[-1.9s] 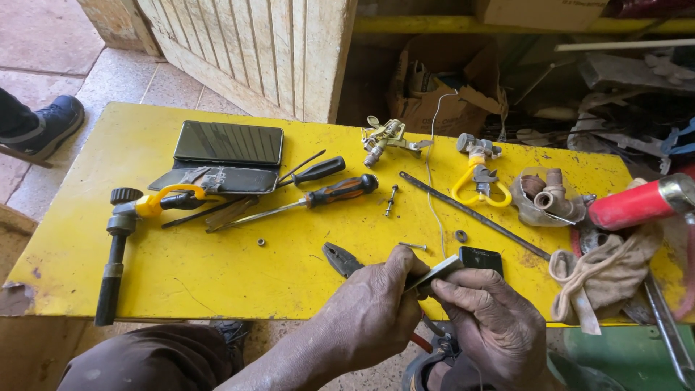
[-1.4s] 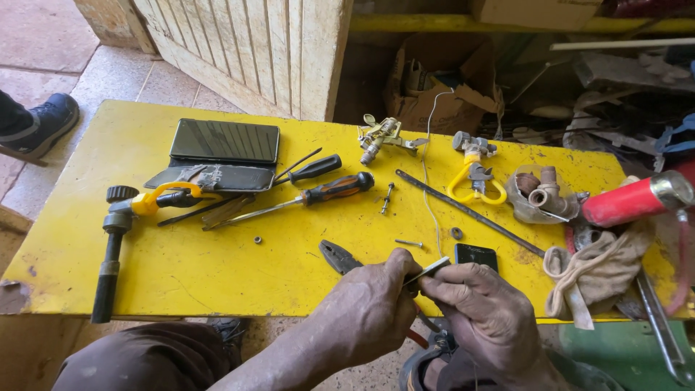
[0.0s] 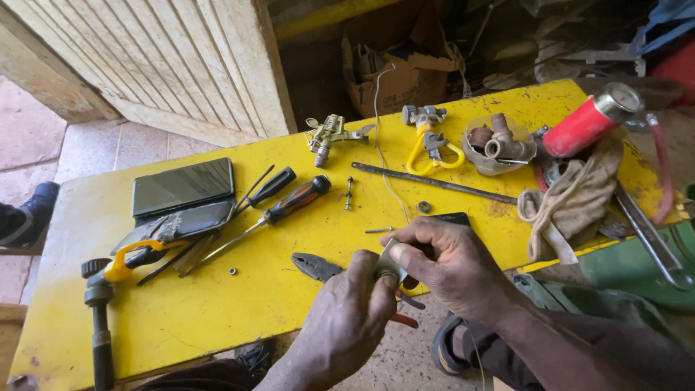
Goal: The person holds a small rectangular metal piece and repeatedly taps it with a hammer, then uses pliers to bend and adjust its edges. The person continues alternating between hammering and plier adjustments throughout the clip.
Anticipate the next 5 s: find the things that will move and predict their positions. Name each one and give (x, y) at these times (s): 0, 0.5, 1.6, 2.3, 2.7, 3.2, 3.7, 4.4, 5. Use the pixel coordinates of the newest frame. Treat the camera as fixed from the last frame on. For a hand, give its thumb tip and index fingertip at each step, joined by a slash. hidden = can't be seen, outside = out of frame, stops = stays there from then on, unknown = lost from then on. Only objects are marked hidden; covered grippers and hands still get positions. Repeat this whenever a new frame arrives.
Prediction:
long silver metal angle bar: (389, 264) (391, 256) (378, 297) (386, 255) (379, 247) (379, 248) (389, 250) (397, 268) (388, 275)
left hand: (390, 279)/(376, 287) (395, 272)/(398, 272) (390, 267)/(408, 249) (382, 268)/(393, 230) (375, 274)/(379, 221) (380, 281)/(377, 245) (381, 289)/(374, 240) (375, 306)/(387, 230) (378, 307)/(388, 235)
right hand: (395, 250)/(384, 248) (395, 265)/(381, 238) (408, 247)/(398, 233) (396, 263)/(402, 258) (388, 267)/(392, 251) (392, 272)/(387, 261) (400, 265)/(376, 249) (416, 265)/(389, 247) (377, 240)/(366, 213)

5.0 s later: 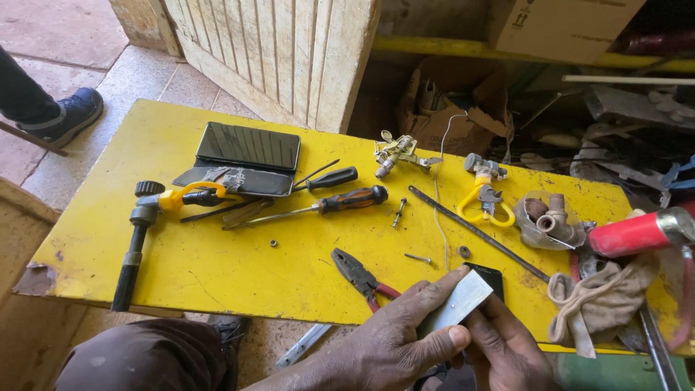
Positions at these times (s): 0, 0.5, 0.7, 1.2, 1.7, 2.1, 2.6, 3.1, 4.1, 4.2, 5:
long silver metal angle bar: (458, 305) (454, 299) (455, 298) (446, 288) (447, 284) (447, 288) (423, 277) (385, 309) (400, 240) stops
red-handled pliers: (366, 283) (366, 283) (366, 283) (366, 283) (366, 283) (366, 283) (366, 283) (361, 254) (439, 285) stops
left hand: (460, 332)/(465, 269) (459, 323)/(462, 265) (455, 325)/(459, 265) (449, 310)/(451, 262) (439, 303)/(452, 262) (441, 310)/(453, 265) (421, 286)/(419, 314) (403, 262)/(411, 287) (398, 256)/(404, 253) (395, 255)/(403, 249) (398, 257)/(406, 257)
right hand: (457, 269)/(443, 240) (466, 305)/(450, 280) (469, 297)/(465, 275) (458, 302)/(446, 282) (453, 310)/(445, 298) (456, 311)/(456, 300) (453, 304)/(443, 300) (428, 319)/(424, 297) (483, 335)/(463, 295) (485, 330)/(466, 292) (488, 324)/(479, 283)

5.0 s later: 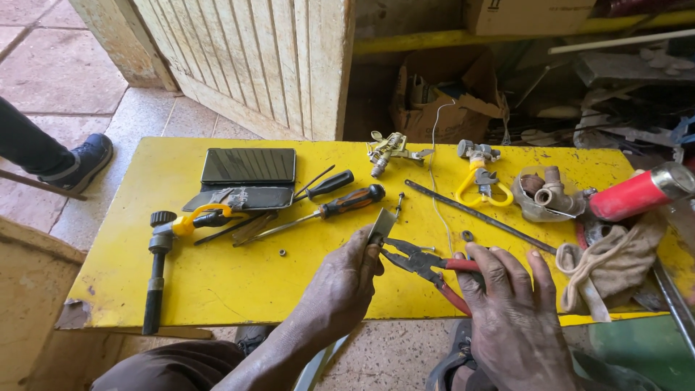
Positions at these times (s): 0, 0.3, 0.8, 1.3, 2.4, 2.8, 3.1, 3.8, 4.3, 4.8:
long silver metal angle bar: (379, 231) (385, 236) (396, 241) (382, 240) (399, 253) (387, 251) (390, 248) (398, 250) (382, 246) (390, 246)
red-handled pliers: (426, 265) (431, 270) (423, 295) (438, 288) (429, 301) (439, 296) (430, 287) (429, 302) (449, 290) (430, 286)
left hand: (375, 245)/(386, 245) (382, 254)/(384, 227) (379, 271)/(391, 223) (378, 255)/(386, 245) (385, 279)/(394, 242) (378, 266)/(387, 259) (381, 265)/(385, 272) (387, 269)/(397, 236) (378, 256)/(384, 258) (381, 260)/(382, 261)
right hand: (473, 299)/(460, 261) (466, 303)/(455, 276) (446, 335)/(421, 352) (453, 339)/(452, 305) (454, 340)/(437, 364) (453, 349)/(450, 308) (466, 349)/(456, 297) (451, 340)/(420, 349) (466, 340)/(456, 298) (468, 345)/(450, 293)

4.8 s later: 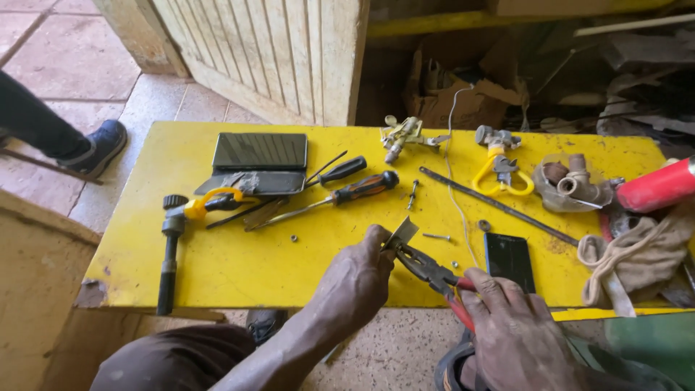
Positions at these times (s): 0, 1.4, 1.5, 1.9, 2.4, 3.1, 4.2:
red-handled pliers: (441, 278) (435, 275) (433, 276) (431, 290) (440, 278) (428, 284) (426, 274)
left hand: (391, 251)/(391, 252) (387, 247)/(396, 248) (385, 246)/(395, 241) (392, 248)/(400, 242) (381, 253)/(388, 248) (379, 248)/(399, 230) (381, 245)/(380, 271)
right hand: (478, 339)/(461, 286) (474, 340)/(460, 290) (465, 326)/(459, 291) (450, 331)/(434, 320) (457, 322)/(453, 292) (463, 308)/(440, 339) (473, 318)/(457, 277)

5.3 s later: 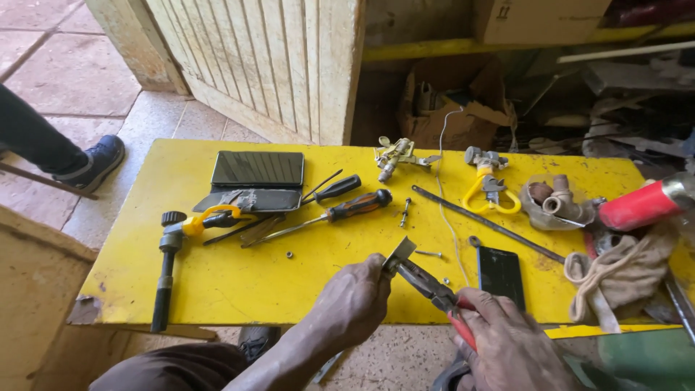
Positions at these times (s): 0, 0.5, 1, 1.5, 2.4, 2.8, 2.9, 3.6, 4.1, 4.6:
long silver metal angle bar: (399, 255) (396, 240) (340, 276) (356, 290) (393, 268) (391, 262) (392, 260) stops
red-handled pliers: (441, 295) (429, 300) (406, 283) (381, 301) stops
small silver nut: (446, 281) (446, 281) (446, 281) hidden hidden (403, 262) (404, 261) hidden hidden hidden
left hand: (387, 270)/(380, 290) (386, 258)/(381, 265) (347, 226)/(373, 246) (364, 241)/(378, 260) (402, 271)/(404, 275) (399, 274)/(396, 273) (400, 273)/(395, 270) (403, 271)/(396, 274) (403, 272)/(390, 276) (395, 280)/(392, 276)
right hand: (455, 341)/(454, 305) (428, 328)/(425, 343) (381, 313)/(401, 295) (450, 285)/(445, 286) (411, 268)/(404, 259) (405, 270)/(406, 259) (406, 268)/(408, 257) (414, 269)/(417, 266) (405, 269)/(416, 273) (415, 263)/(416, 267)

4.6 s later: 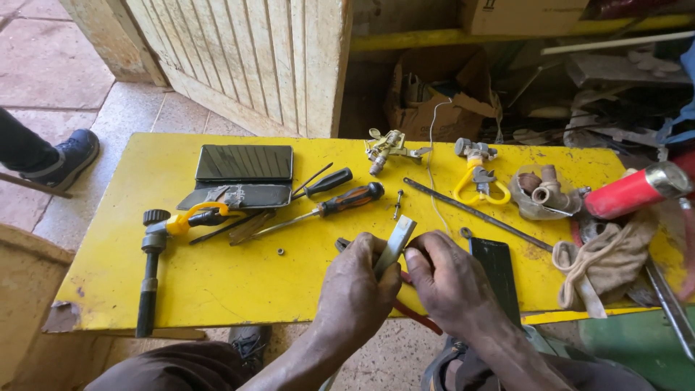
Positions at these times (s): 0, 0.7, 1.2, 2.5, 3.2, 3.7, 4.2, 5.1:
long silver metal angle bar: (393, 248) (376, 237) (371, 229) (374, 229) (370, 229) (371, 230) (376, 235) (380, 237)
red-handled pliers: (402, 289) (402, 289) (442, 256) (457, 280) (451, 255) (448, 258) (457, 280) (465, 286)
left hand: (393, 269)/(389, 265) (376, 257)/(372, 252) (375, 251)/(369, 242) (374, 251)/(367, 248) (369, 255)/(363, 251) (372, 255)/(365, 250) (370, 253)/(364, 249) (373, 255)/(369, 254)
right hand: (411, 252)/(412, 256) (387, 323)/(410, 275) (445, 285)/(436, 286) (437, 318)/(416, 324) (437, 287)/(445, 270) (455, 296)/(449, 268) (447, 304)/(427, 332) (432, 317)/(421, 334)

